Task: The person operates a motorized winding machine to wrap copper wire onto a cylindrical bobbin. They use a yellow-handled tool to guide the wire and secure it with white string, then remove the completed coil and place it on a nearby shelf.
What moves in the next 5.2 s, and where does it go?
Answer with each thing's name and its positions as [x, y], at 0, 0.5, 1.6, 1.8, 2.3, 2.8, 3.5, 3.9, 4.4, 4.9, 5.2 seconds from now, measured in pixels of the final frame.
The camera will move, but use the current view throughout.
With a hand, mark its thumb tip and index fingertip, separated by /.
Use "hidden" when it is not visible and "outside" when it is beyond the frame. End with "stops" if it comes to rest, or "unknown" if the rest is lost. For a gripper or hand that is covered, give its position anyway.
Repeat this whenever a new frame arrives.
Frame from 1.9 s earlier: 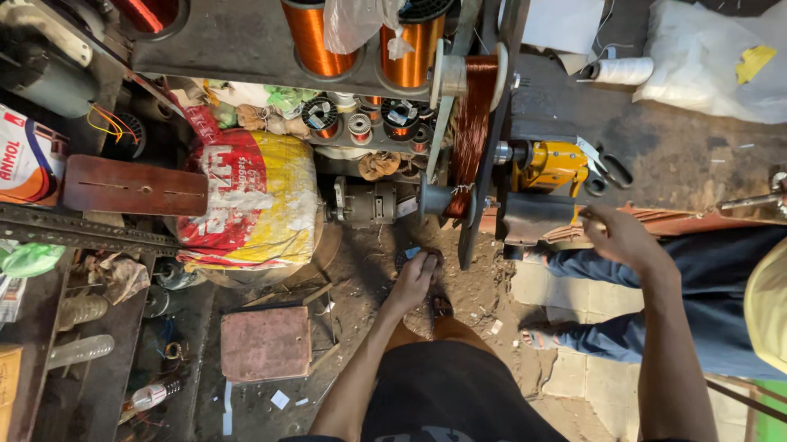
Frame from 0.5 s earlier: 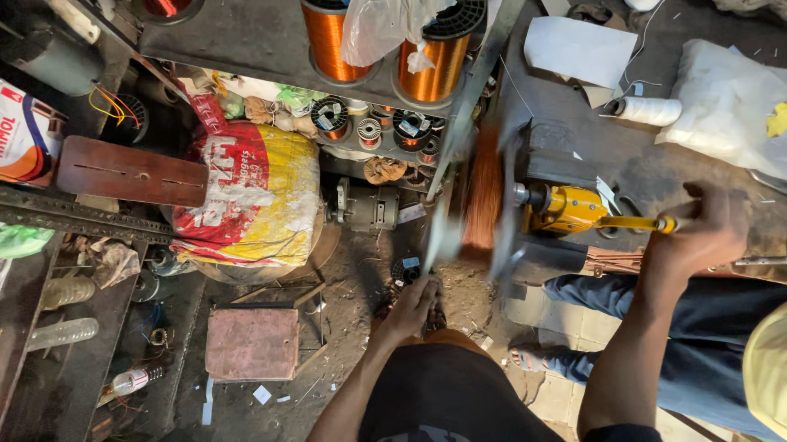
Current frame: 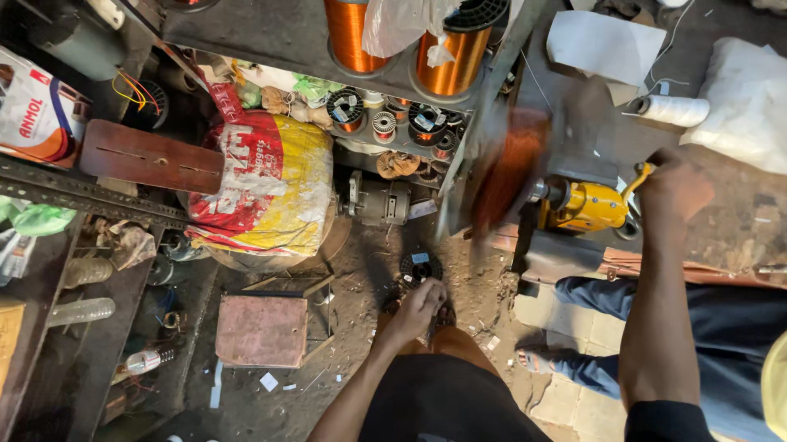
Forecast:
yellow crank handle: [639, 179] [607, 206] [620, 190] [607, 215] [655, 208] [608, 208] [652, 199] [616, 199] [636, 243] [624, 173] [604, 211]
winding former with copper coil: [507, 174] [507, 169] [502, 158] [501, 149] [508, 165] [497, 172] [497, 166] [493, 161] [496, 160] [494, 165] [496, 155]
right hand: [649, 170]/[652, 165] [614, 232]/[609, 230] [613, 197]/[617, 197] [615, 238]/[609, 236] [693, 205]/[686, 197] [605, 205]/[606, 199] [686, 191]/[680, 183] [611, 195]/[616, 194] [664, 247]/[659, 247] [635, 171]/[634, 164] [605, 229]/[606, 229]

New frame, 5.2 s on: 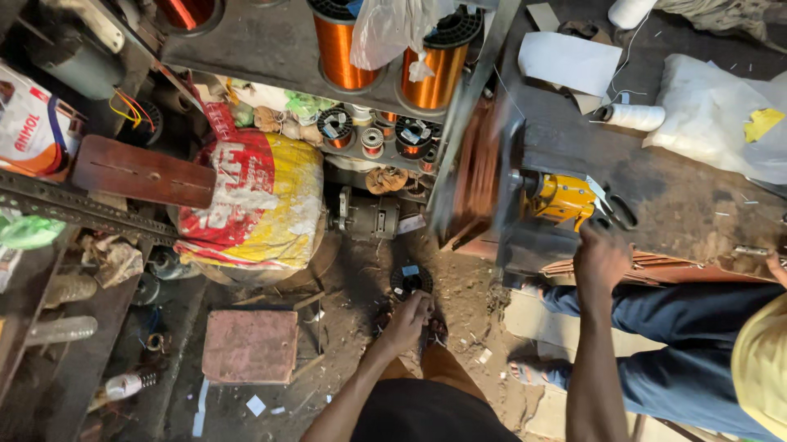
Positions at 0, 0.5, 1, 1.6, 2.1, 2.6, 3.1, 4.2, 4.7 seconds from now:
yellow crank handle: [583, 219] [626, 222] [590, 217] [628, 228] [593, 211] [618, 249] [602, 187] [604, 183] [595, 240]
winding former with copper coil: [481, 169] [479, 190] [482, 175] [480, 190] [482, 169] [483, 184] [484, 173] [492, 173] [486, 164]
right hand: [585, 236]/[586, 235] [656, 214]/[652, 209] [588, 213]/[594, 211] [658, 217]/[656, 220] [591, 206]/[595, 200] [644, 245]/[647, 251] [613, 181]/[612, 180] [616, 177]/[613, 172] [614, 252]/[610, 254]

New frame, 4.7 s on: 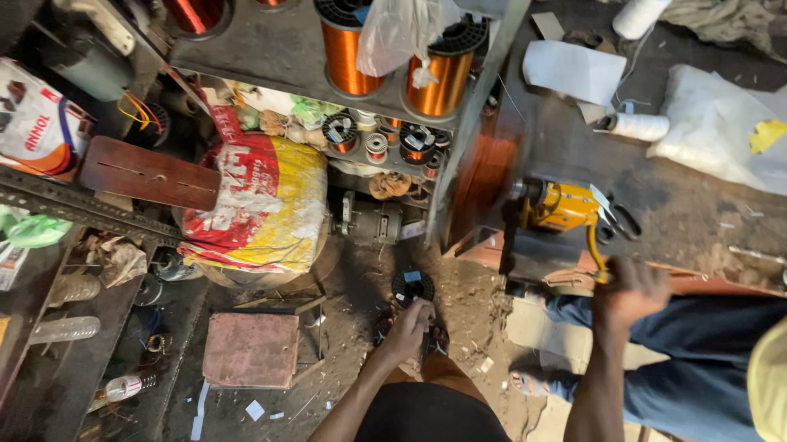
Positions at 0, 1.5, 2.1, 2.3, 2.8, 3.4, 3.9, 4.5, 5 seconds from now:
yellow crank handle: [595, 250] [620, 203] [587, 229] [580, 250] [621, 233] [621, 200] [595, 198] [589, 223] [586, 221]
winding former with copper coil: [488, 176] [490, 187] [481, 184] [482, 197] [485, 183] [483, 196] [473, 189] [475, 178] [472, 186]
left hand: [426, 315]/[431, 313] [427, 303]/[431, 308] [425, 299]/[430, 306] [425, 299]/[429, 306] [428, 291]/[432, 296] [430, 287]/[435, 289] [430, 284]/[436, 287] [434, 278]/[439, 284] [430, 287]/[434, 292]
right hand: [614, 263]/[610, 265] [648, 191]/[647, 186] [582, 240]/[585, 236] [592, 263]/[587, 262] [669, 225]/[683, 206] [668, 182]/[677, 154] [605, 197]/[601, 184] [574, 217]/[586, 213] [589, 226]/[591, 225]

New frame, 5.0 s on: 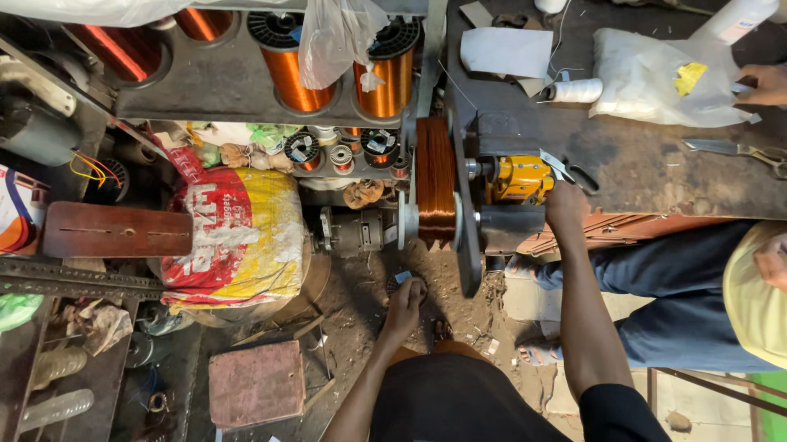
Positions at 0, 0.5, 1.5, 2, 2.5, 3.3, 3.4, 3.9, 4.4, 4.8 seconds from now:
yellow crank handle: [548, 187] [573, 190] stops
winding former with copper coil: [437, 178] [425, 183] [441, 158] [430, 170] [456, 164] stops
piece of white string: [457, 86] [457, 86] [457, 86] [457, 86] [457, 86] [479, 82] [505, 99] [567, 90] [483, 168] [462, 184]
left hand: [417, 284]/[422, 288] [412, 324]/[414, 322] [389, 199]/[399, 197] [427, 208]/[428, 208] [429, 217]/[426, 214] [440, 213]/[436, 215] [438, 214]/[434, 214] [442, 188]/[424, 158] [453, 220]/[449, 205] [447, 205]/[425, 174]
right hand: [552, 191]/[554, 189] [468, 278]/[452, 256] [436, 285]/[432, 276] [462, 308]/[454, 296] [544, 118]/[539, 110] [494, 101]/[497, 97] [510, 80]/[507, 82] [601, 158]/[558, 131] [490, 193]/[472, 174] [467, 179]/[457, 162]

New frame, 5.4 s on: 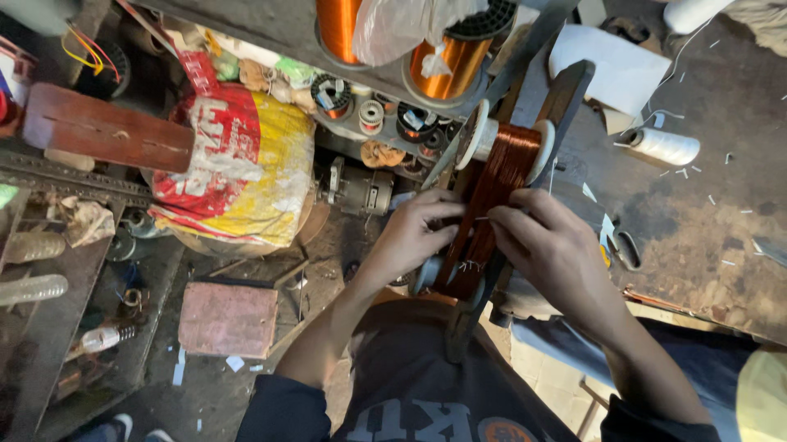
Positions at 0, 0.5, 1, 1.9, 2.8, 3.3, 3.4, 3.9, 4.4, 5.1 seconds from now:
piece of white string: [484, 219] [473, 222] [479, 226] [472, 221] [475, 223] [460, 218] [450, 216] [474, 217] [463, 226] [480, 224]
left hand: [458, 229]/[464, 207] [456, 226]/[464, 211] [473, 234]/[465, 221] [456, 221]/[450, 214] [460, 234]/[457, 225] [456, 248]/[461, 231] [456, 246]/[462, 228] [459, 241]/[459, 229] [463, 236]/[458, 221] [473, 236]/[469, 219]
right hand: [495, 233]/[493, 213] [488, 242]/[486, 223] [488, 238]/[486, 218] [488, 240]/[486, 220] [486, 235]/[485, 213] [486, 231]/[467, 205] [480, 228]/[461, 199] [489, 230]/[483, 212] [481, 241]/[476, 220] [487, 229]/[495, 215]

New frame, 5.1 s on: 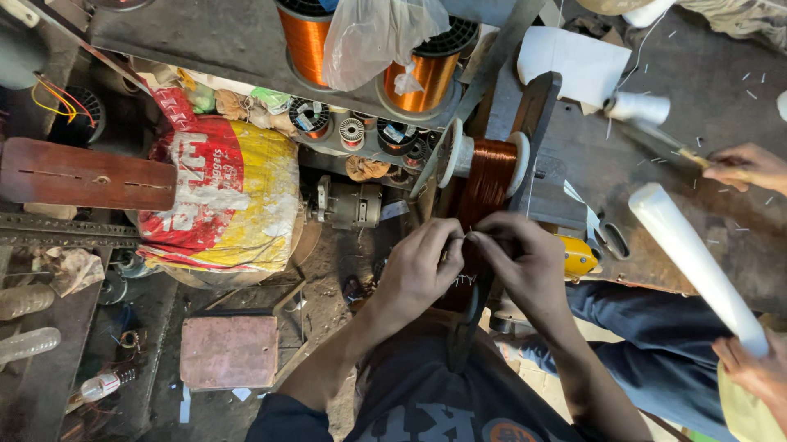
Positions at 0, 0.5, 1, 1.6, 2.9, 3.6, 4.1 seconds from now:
piece of white string: [467, 236] [469, 248] [463, 244] [471, 249] [511, 235] [492, 241] [499, 223]
black-handled scissors: [598, 225] [598, 225] [598, 225] [598, 225] [621, 254] [484, 398] [444, 303]
left hand: [462, 247]/[456, 231] [461, 259]/[460, 238] [457, 245]/[449, 230] [446, 240]/[446, 232] [445, 290]/[437, 275] [436, 287]/[430, 267] [435, 284]/[425, 273]
right hand: [475, 240]/[481, 225] [474, 256]/[475, 245] [483, 260]/[482, 244] [473, 271]/[456, 241] [627, 286]/[635, 268] outside/[467, 414] [431, 366]/[413, 333]

